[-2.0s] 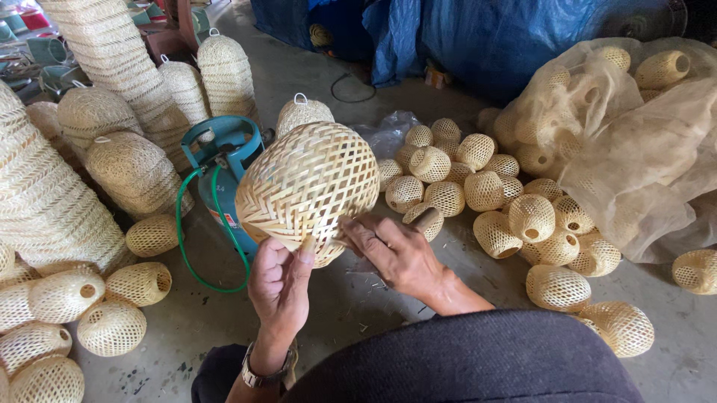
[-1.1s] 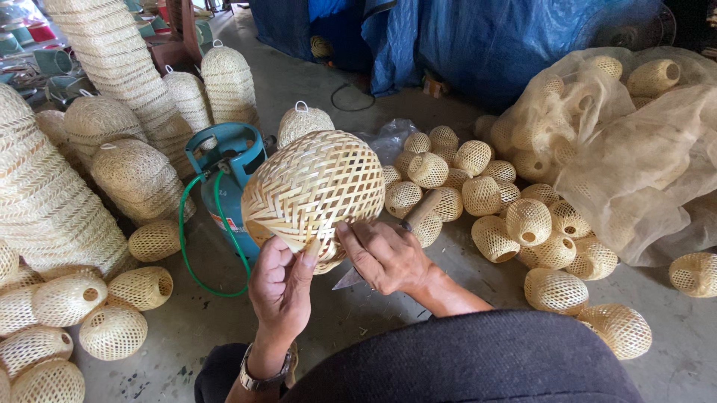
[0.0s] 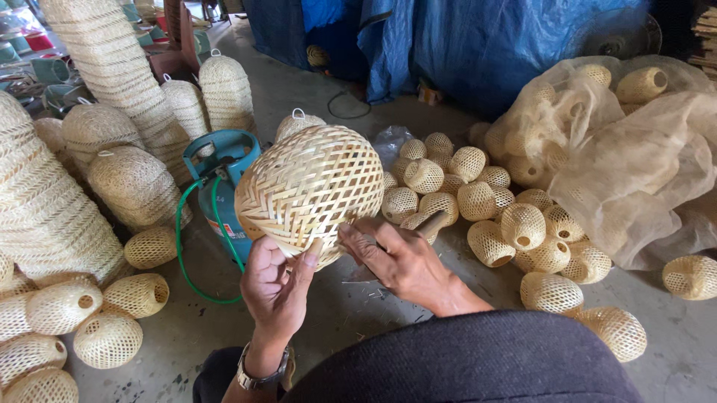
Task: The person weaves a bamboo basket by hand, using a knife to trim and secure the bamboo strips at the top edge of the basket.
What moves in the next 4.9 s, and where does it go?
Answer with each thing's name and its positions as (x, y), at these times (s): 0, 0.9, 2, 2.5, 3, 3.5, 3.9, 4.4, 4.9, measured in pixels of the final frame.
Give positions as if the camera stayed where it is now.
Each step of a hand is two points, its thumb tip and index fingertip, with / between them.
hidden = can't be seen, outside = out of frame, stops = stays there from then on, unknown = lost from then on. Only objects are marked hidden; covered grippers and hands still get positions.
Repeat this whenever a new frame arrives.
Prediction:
large woven bamboo basket: (310, 194) (321, 201) (295, 193) (292, 196) (301, 197) (307, 192) (297, 190) (308, 197) (323, 206)
wooden-handled knife: (398, 246) (406, 237) (394, 278) (398, 269) (401, 274) (403, 278) (358, 261) (402, 271) (397, 245)
left hand: (312, 253)/(298, 232) (317, 260)/(299, 229) (322, 264)/(305, 242) (329, 257)/(316, 241) (307, 247)/(294, 228) (311, 255)/(296, 233) (319, 264)/(301, 242) (319, 261)/(303, 237) (319, 266)/(305, 237)
right hand: (355, 260)/(343, 231) (351, 255)/(340, 230) (344, 274)/(336, 228) (355, 257)/(348, 227) (442, 200)/(445, 176) (363, 263)/(373, 217) (342, 265)/(347, 218) (357, 258)/(352, 230) (370, 249)/(367, 231)

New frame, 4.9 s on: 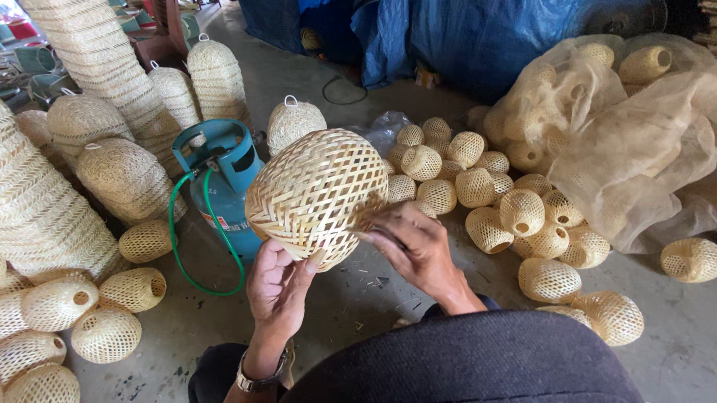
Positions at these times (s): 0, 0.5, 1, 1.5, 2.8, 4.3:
wooden-handled knife: (394, 237) (415, 233) (413, 240) (404, 238) (403, 250) (400, 247)
right hand: (366, 241)/(363, 224) (367, 245)/(361, 226) (365, 252)/(362, 222) (359, 245)/(353, 224) (355, 255)/(346, 231) (355, 256)/(352, 229)

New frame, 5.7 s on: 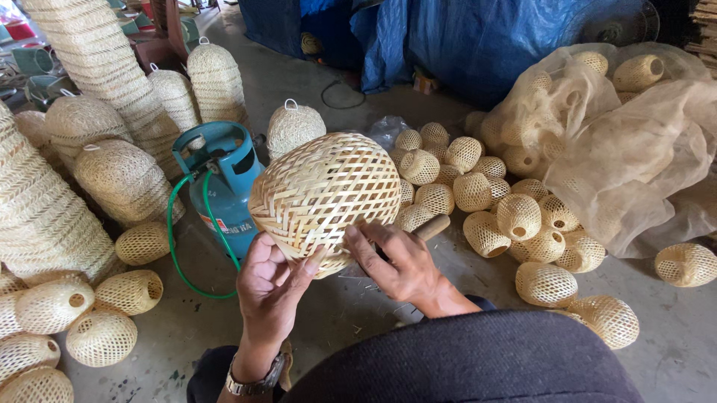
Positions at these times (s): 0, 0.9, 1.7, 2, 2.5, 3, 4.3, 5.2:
large woven bamboo basket: (325, 203) (301, 188) (320, 190) (316, 189) (318, 191) (316, 197) (325, 201) (316, 195)
wooden-handled knife: (399, 246) (401, 249) (394, 241) (408, 242) (403, 246) (401, 245) (410, 240) (379, 274)
right hand: (352, 249)/(351, 228) (357, 253)/(349, 227) (361, 245)/(360, 219) (359, 244)/(354, 219) (351, 249)/(350, 221) (355, 249)/(351, 220) (394, 208)/(404, 169) (348, 279)/(348, 247)

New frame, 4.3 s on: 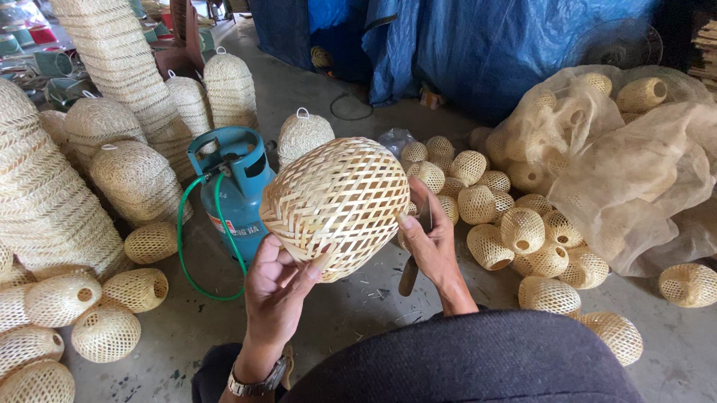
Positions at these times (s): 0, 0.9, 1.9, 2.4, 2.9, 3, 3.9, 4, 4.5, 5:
large woven bamboo basket: (335, 207) (328, 201) (325, 202) (324, 203) (323, 203) (326, 205) (307, 193) (306, 193) stops
wooden-handled knife: (416, 249) (386, 280) (375, 283) (391, 268) (406, 254) (394, 270) (390, 266) (388, 266) hidden hidden
left hand: (319, 264)/(306, 227) (324, 258)/(312, 230) (325, 266)/(309, 237) (321, 265)/(305, 232) (321, 269)/(305, 237) (321, 269)/(305, 238) (318, 270)/(297, 242) stops
right hand: (401, 217)/(412, 180) (356, 284)/(357, 253) (341, 283)/(346, 259) (357, 262)/(353, 250) (361, 261)/(358, 244) (361, 264)/(354, 250) (344, 277)/(343, 273) (346, 281)/(336, 256) (349, 283)/(338, 246) (344, 288)/(334, 252)

